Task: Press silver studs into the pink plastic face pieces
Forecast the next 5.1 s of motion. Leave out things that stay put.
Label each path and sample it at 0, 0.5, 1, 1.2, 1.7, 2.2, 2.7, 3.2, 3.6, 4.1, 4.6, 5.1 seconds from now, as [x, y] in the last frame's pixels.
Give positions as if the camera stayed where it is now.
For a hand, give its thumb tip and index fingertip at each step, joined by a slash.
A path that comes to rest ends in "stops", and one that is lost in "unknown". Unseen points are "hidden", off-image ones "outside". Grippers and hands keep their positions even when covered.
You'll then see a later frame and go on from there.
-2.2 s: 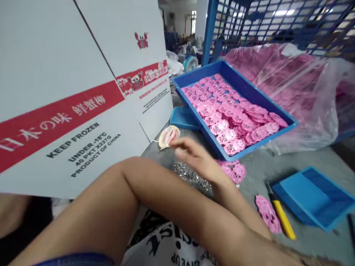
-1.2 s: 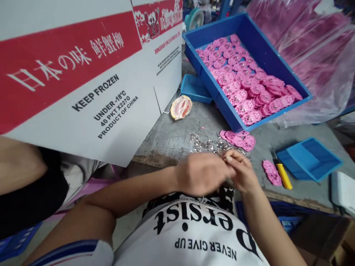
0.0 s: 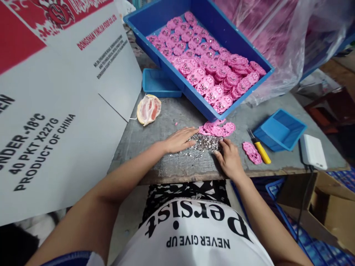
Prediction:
pink plastic face piece: [209, 130] [209, 130] [210, 132] [207, 131] [211, 130] [217, 133] stops
pile of silver studs: [194, 146] [199, 146] [194, 150] [183, 152] [189, 153] [194, 158] [182, 152] [182, 149] [165, 150] stops
pile of silver studs: [210, 143] [209, 144] [209, 153] [209, 153] [209, 153] [202, 146] [201, 149] [203, 144] [221, 149] [205, 141] [219, 150] [219, 150]
left hand: [197, 142]/[199, 130] [201, 146]/[203, 134] [191, 152]/[196, 139] [184, 144]/[189, 132] [186, 146]/[190, 136] [197, 162]/[200, 153] [181, 154]/[182, 153] [181, 149]/[179, 150] [194, 155]/[193, 144] [177, 146]/[179, 145] [181, 148]/[180, 149] [190, 166]/[193, 161]
right hand: [215, 150]/[219, 140] [208, 148]/[213, 138] [215, 136]/[211, 132] [208, 133]/[203, 130] [216, 132]/[208, 130] [201, 153]/[200, 148] [206, 153]/[204, 150] [207, 152]/[206, 152] [196, 149]/[193, 145] [205, 147]/[204, 147] [196, 151]/[195, 152] [221, 132]/[221, 132]

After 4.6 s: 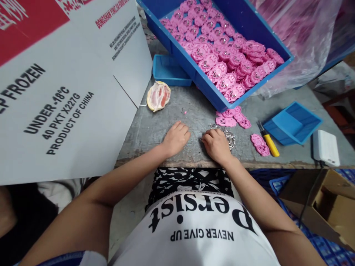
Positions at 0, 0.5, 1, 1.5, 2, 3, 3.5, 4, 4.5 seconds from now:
pink plastic face piece: [226, 121] [226, 121] [224, 122] [226, 123] [193, 138] [188, 139] [192, 141] stops
left hand: [189, 135]/[188, 137] [197, 152]/[200, 148] [197, 152]/[199, 148] [196, 149]/[202, 140] [190, 142]/[194, 138] [193, 139]/[192, 138] [197, 140]/[195, 138] [199, 143]/[194, 137] [198, 143]/[194, 140]
right hand: [203, 139]/[202, 140] [230, 122]/[229, 123] [227, 127]/[229, 122] [228, 129]/[227, 124] [205, 139]/[202, 133] [209, 137]/[205, 138] [207, 137]/[205, 138] [200, 140]/[196, 142] [200, 143]/[203, 146]

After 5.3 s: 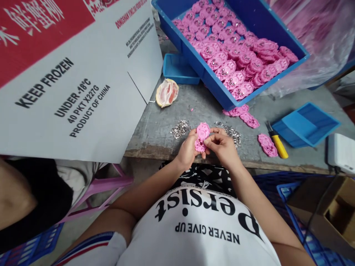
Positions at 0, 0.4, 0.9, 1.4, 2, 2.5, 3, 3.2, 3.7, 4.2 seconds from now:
pink plastic face piece: [202, 137] [202, 137] [193, 136] [191, 135] [196, 135] [199, 135] [201, 135] [202, 137] [206, 141] [208, 142]
left hand: [201, 134]/[206, 130] [205, 138]/[205, 132] [200, 142]/[196, 134] [198, 141]/[194, 133] [207, 143]/[200, 137] [208, 145]/[202, 138] [210, 144]/[204, 137] [208, 143]/[205, 135] [206, 141]/[209, 133] [207, 142]/[212, 135]
right hand: [204, 140]/[207, 146] [213, 135]/[214, 134] [214, 136]/[212, 135] [210, 135]/[208, 137] [206, 142]/[202, 144] [207, 143]/[204, 142] [207, 142]/[209, 146] [210, 141]/[211, 145] [209, 142]/[211, 146] [210, 144]/[213, 149]

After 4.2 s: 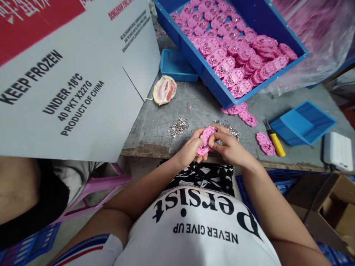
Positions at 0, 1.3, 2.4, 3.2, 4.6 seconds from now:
pink plastic face piece: [206, 140] [205, 140] [167, 132] stops
left hand: [205, 141]/[210, 133] [207, 145]/[210, 137] [174, 133]/[169, 129] stops
right hand: [208, 142]/[211, 147] [208, 142]/[209, 142] [190, 129]/[188, 130] [198, 130]/[191, 129] [197, 126]/[197, 127]

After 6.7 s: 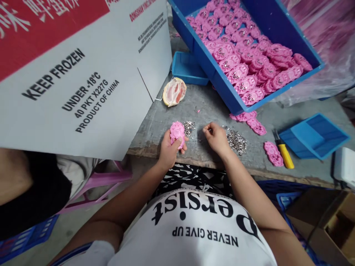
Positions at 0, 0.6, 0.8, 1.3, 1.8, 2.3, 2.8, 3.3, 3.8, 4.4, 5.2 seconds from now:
pink plastic face piece: [177, 134] [183, 135] [189, 133] [196, 132] [202, 136] [202, 140] [203, 141] [204, 141] [204, 138] [199, 139] [198, 143]
left hand: [185, 137]/[179, 132] [176, 129]/[187, 133] [200, 139]/[192, 133] [205, 141]/[198, 133] [206, 144]/[204, 126] [210, 153]/[203, 129] [212, 155]/[204, 131] [212, 155]/[205, 132] [211, 149]/[206, 127] [205, 145]/[202, 131] [203, 146]/[202, 139]
right hand: [204, 130]/[203, 131] [205, 131]/[208, 132] [207, 135]/[209, 137] [206, 142]/[209, 144] [212, 141]/[214, 144] [210, 143]/[212, 146] [209, 142]/[212, 147] [210, 144]/[212, 148] [212, 142]/[215, 143] [236, 130]/[236, 128] [232, 134]/[232, 133]

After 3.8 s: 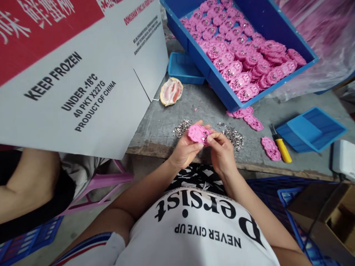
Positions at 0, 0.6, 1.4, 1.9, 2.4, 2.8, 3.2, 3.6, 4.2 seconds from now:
pink plastic face piece: [199, 134] [195, 136] [194, 139] [194, 140] [195, 139] [196, 139] [195, 139] [198, 137] [197, 134]
left hand: [206, 144]/[201, 123] [201, 141]/[198, 128] [199, 142]/[199, 136] [201, 144]/[198, 136] [201, 144]/[199, 136] [202, 144]/[199, 136] [202, 144]/[199, 136] [207, 142]/[203, 133] [211, 140]/[202, 135]
right hand: [207, 137]/[211, 139] [232, 127]/[232, 124] [229, 131]/[229, 130] [230, 130]/[225, 130] [223, 123]/[222, 123] [227, 123]/[225, 125] [222, 121]/[223, 124] [220, 126]/[220, 130] [210, 135]/[213, 140]

